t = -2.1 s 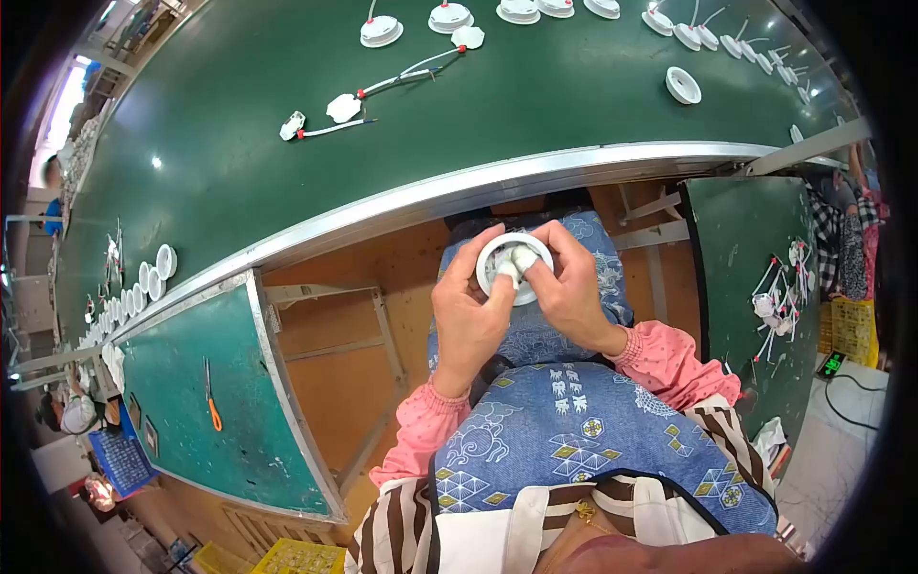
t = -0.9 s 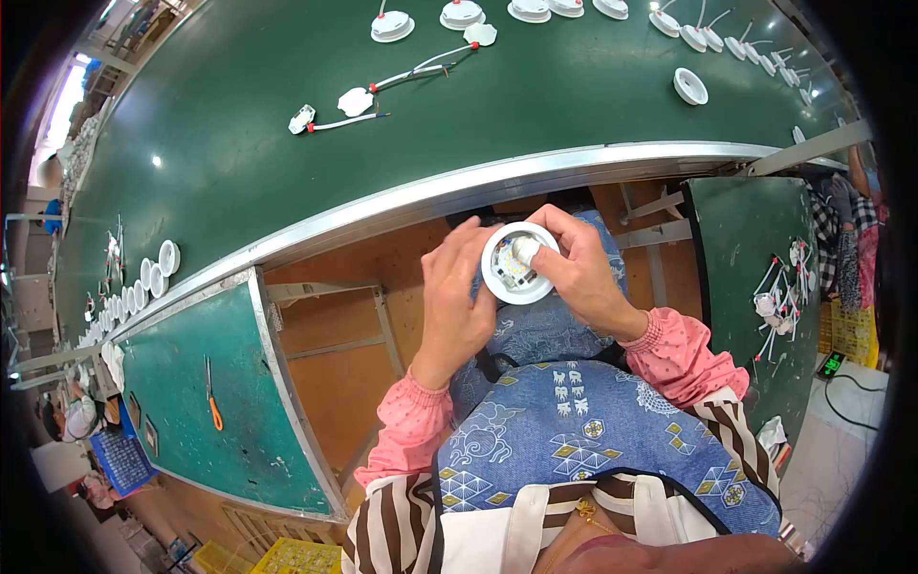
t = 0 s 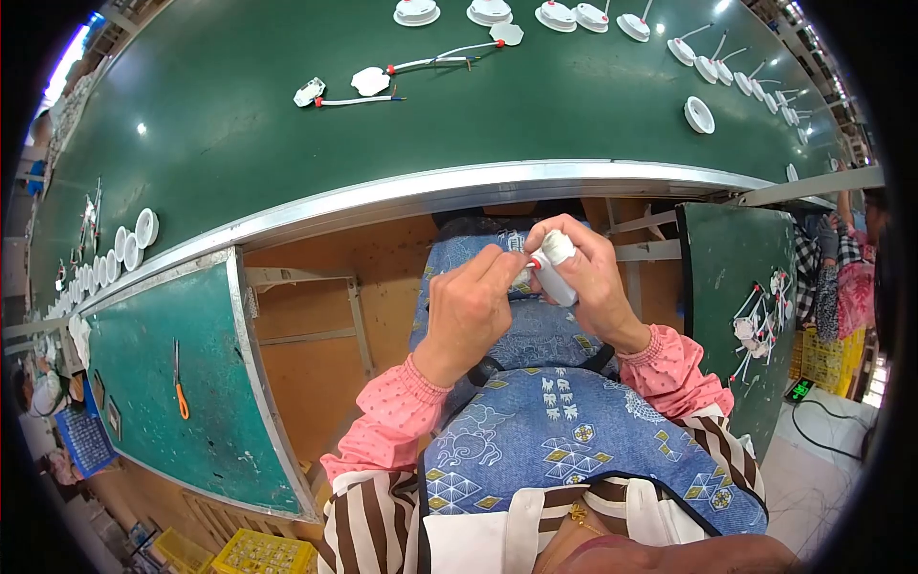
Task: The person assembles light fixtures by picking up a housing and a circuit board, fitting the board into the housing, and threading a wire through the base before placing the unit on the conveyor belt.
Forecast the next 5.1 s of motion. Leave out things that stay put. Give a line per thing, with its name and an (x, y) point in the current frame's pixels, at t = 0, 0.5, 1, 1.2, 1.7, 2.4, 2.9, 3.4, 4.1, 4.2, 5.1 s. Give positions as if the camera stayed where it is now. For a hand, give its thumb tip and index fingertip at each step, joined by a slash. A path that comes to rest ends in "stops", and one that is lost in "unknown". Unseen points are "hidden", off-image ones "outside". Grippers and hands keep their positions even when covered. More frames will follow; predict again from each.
white round light housing with fitted board and wire: (552, 276) (546, 253) (484, 80) (385, 5) outside stops
white round light housing: (146, 227) (146, 227) (146, 227) (146, 227) (146, 227) (146, 227) (146, 227) (146, 227) (155, 221) (158, 215) (388, 131)
circuit board with white wire and red grommet: (506, 33) (506, 33) (506, 33) (506, 33) (506, 33) (568, 217) (555, 248) (606, 224) (615, 180) (616, 177) (597, 162)
left hand: (499, 276)/(520, 262) (493, 251)/(504, 241) (411, 59)/(430, 55) outside (498, 45)/(498, 39) (571, 224)/(578, 231) (544, 259)/(559, 240) (485, 288)/(507, 273) (172, 244)/(150, 209) (174, 230)/(155, 204) (401, 169)/(375, 103)
right hand: (553, 244)/(531, 246) (548, 208)/(523, 234) (604, 204)/(553, 213) (601, 224)/(568, 231) (557, 235)/(538, 241) (608, 204)/(594, 202) (585, 239)/(576, 243) (624, 227)/(615, 216) (618, 181)/(599, 175) (617, 174)/(600, 166) (616, 137)/(603, 130)

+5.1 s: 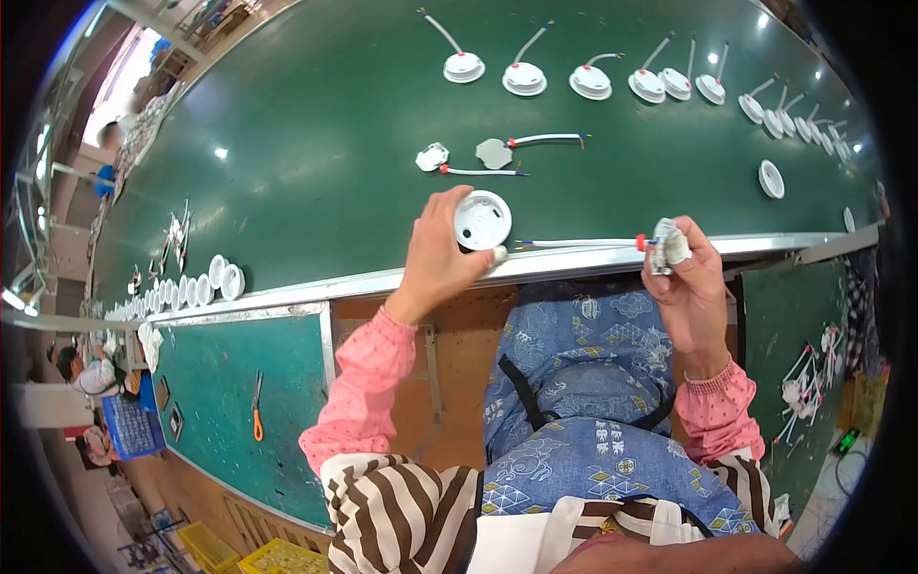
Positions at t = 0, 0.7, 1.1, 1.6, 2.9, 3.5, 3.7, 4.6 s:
white round light housing: (482, 221) (588, 290) (613, 321) (642, 343) (641, 378) (634, 365) (642, 363) (600, 347)
circuit board with white wire and red grommet: (661, 247) (598, 293) (591, 311) (597, 330) (651, 374) (640, 362) (636, 358) (588, 335)
left hand: (491, 252)/(468, 190) (573, 323)/(584, 244) (597, 345)/(616, 275) (600, 368)/(594, 277) (605, 380)/(621, 375) (594, 378)/(611, 372) (590, 365)/(609, 348) (583, 351)/(582, 321)
right hand: (675, 243)/(664, 235) (626, 305)/(625, 294) (622, 335)/(622, 321) (638, 353)/(646, 338) (628, 406)/(620, 365) (615, 403)/(613, 346) (619, 385)/(625, 323) (623, 341)/(625, 329)

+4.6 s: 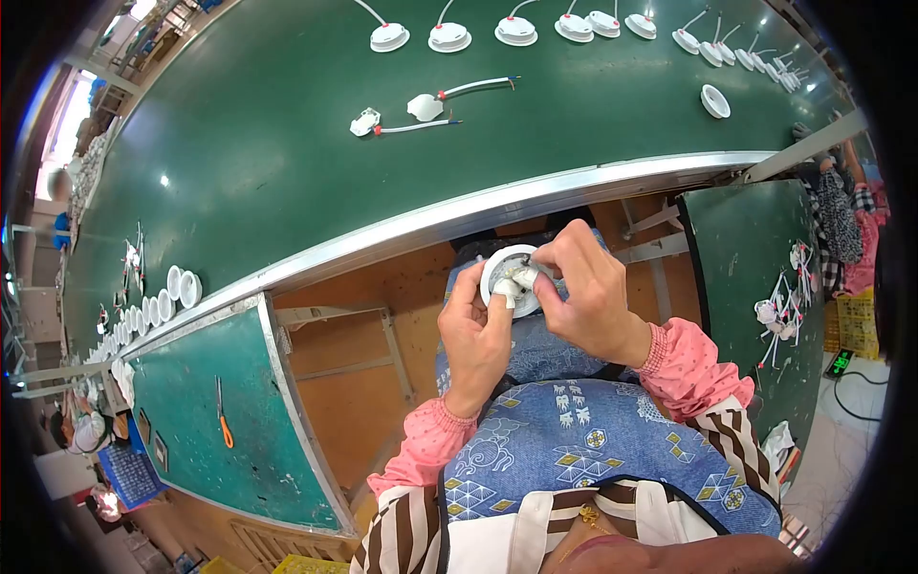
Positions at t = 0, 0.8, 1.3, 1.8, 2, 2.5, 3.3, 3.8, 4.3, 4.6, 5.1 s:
white round light housing: (515, 280) (525, 285) (518, 274) (532, 281) (533, 276) (537, 280) (526, 286) (517, 281) stops
circuit board with white wire and red grommet: (515, 277) (525, 285) (518, 274) (532, 278) (533, 273) (537, 277) (523, 283) (514, 280) stops
left hand: (504, 290)/(497, 260) (513, 289)/(512, 264) (511, 285)/(502, 252) (521, 285)/(524, 263) (520, 282)/(521, 256) (525, 281)/(527, 257) (512, 291)/(515, 258) (498, 286)/(491, 254) stops
right hand: (546, 272)/(540, 256) (544, 280)/(531, 261) (531, 271)/(524, 249) (544, 272)/(534, 259) (542, 265)/(534, 252) (548, 271)/(543, 259) (529, 272)/(523, 265) (520, 268)/(516, 264) stops

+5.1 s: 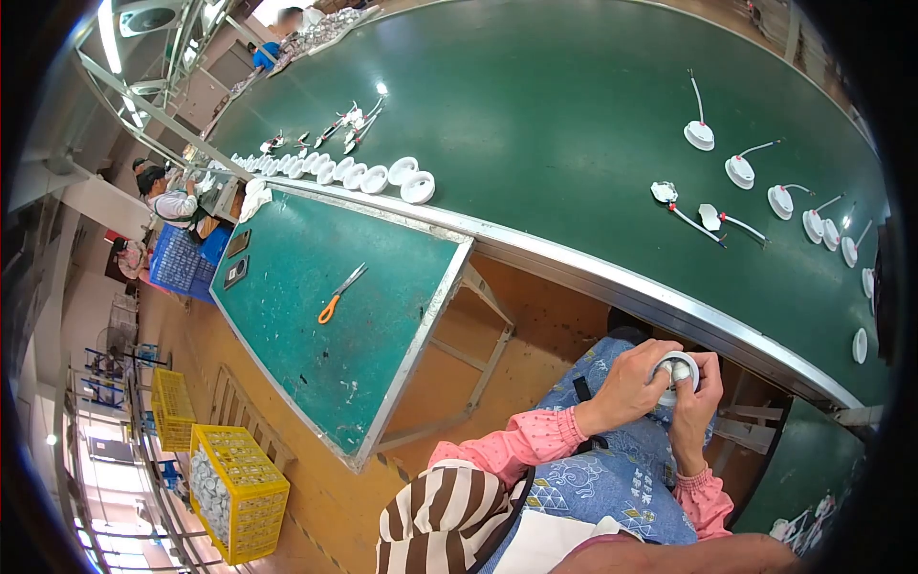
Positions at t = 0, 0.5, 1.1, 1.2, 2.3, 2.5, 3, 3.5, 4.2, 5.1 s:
white round light housing: (674, 376) (675, 376) (689, 388) (690, 386) (680, 393) (666, 375) (615, 201) (615, 214) (611, 148) (680, 128)
left hand: (664, 368)/(675, 347) (661, 368)/(675, 348) (679, 374)/(690, 367) (684, 378)/(692, 373) (658, 357)/(672, 352) (643, 330)/(658, 326) (606, 192)/(608, 191) (612, 205)/(617, 204) (606, 123)/(608, 123) (442, 165)/(434, 146)
right hand: (681, 370)/(683, 366) (680, 371)/(683, 368) (713, 370)/(707, 348) (725, 375)/(716, 344) (717, 351)/(689, 360) (717, 348)/(683, 338) (704, 429)/(710, 389) (690, 411)/(695, 369) (703, 407)/(706, 369) (663, 416)/(640, 392)

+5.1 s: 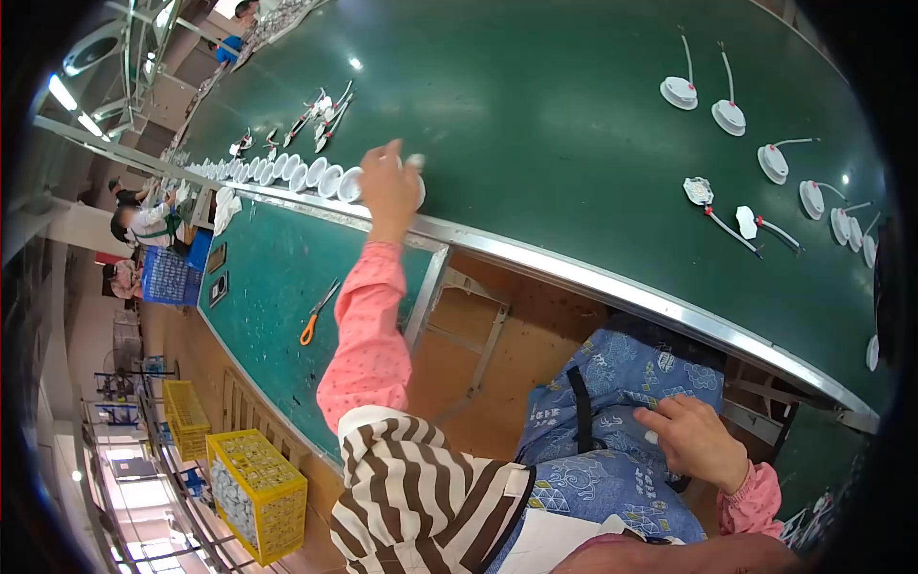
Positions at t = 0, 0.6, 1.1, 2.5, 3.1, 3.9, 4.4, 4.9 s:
circuit board with white wire and red grommet: (746, 221) (746, 221) (746, 221) (746, 221) (788, 241) (814, 240) (792, 352) (800, 400)
white round light housing: (407, 191) (414, 196) (542, 225) (832, 342) (858, 345) stops
white round light housing: (400, 173) (399, 169) (540, 184) (855, 329) (871, 345) stops
white round light housing: (351, 185) (426, 184) (502, 187) (850, 272) (857, 275) (833, 248) (837, 302) (837, 302)
left hand: (410, 162)/(398, 140) (383, 171)/(387, 154) (509, 194)/(513, 166) (847, 336)/(858, 313) (772, 236)/(773, 226) (799, 233)/(802, 225) (771, 315)/(777, 297) (717, 383)/(724, 369)
right hand: (665, 440)/(643, 417) (616, 436)/(605, 411) (578, 386)/(572, 363) (843, 361)/(845, 347) (845, 306)/(857, 285) (829, 245)/(839, 227) (805, 371)/(802, 342) (791, 389)/(794, 368)

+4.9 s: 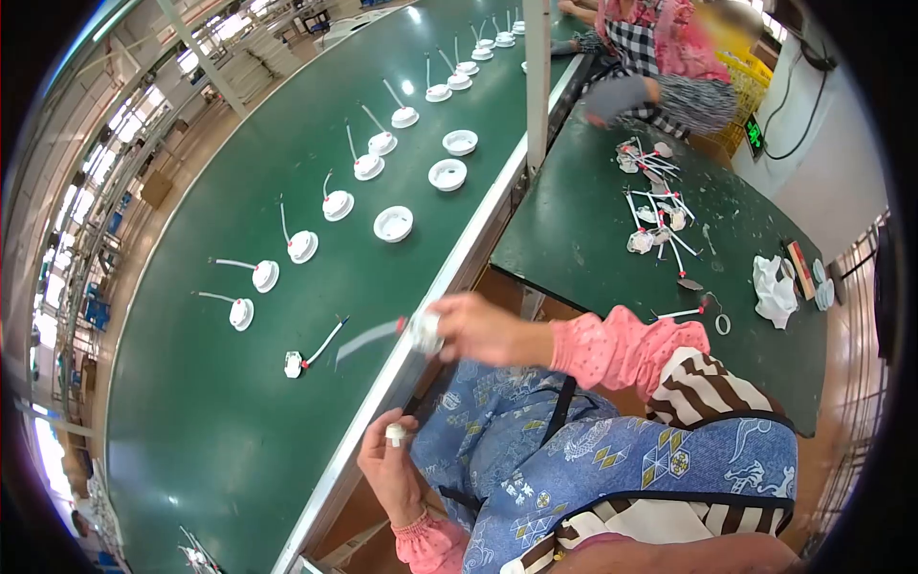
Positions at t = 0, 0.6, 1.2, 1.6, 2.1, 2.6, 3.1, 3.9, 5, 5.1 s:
circuit board with white wire and red grommet: (425, 331) (495, 121) (495, 114) stops
circuit board with white wire and red grommet: (293, 364) (293, 364) (300, 355) (307, 342) (364, 370) (392, 397) (422, 378) (383, 384) (369, 371) (367, 389)
white round light housing: outside outside outside outside outside outside outside (250, 556) (310, 417) (318, 423)
left hand: (400, 427)/(395, 412) (372, 425)/(370, 415) (306, 366)/(288, 359) (299, 371)/(284, 364) (364, 403)/(370, 395) (390, 423)/(379, 404) (406, 473)/(406, 451) (266, 564)/(239, 551) (332, 432)/(296, 399) (340, 441)/(299, 404)
right hand: (426, 330)/(409, 323) (496, 128)/(494, 123) (336, 332)/(327, 330) (300, 345)/(297, 342) (359, 372)/(353, 371) (403, 391)/(387, 393) (420, 381)/(406, 384) (382, 386)/(371, 380) (363, 369)/(358, 361) (358, 389)/(355, 380)

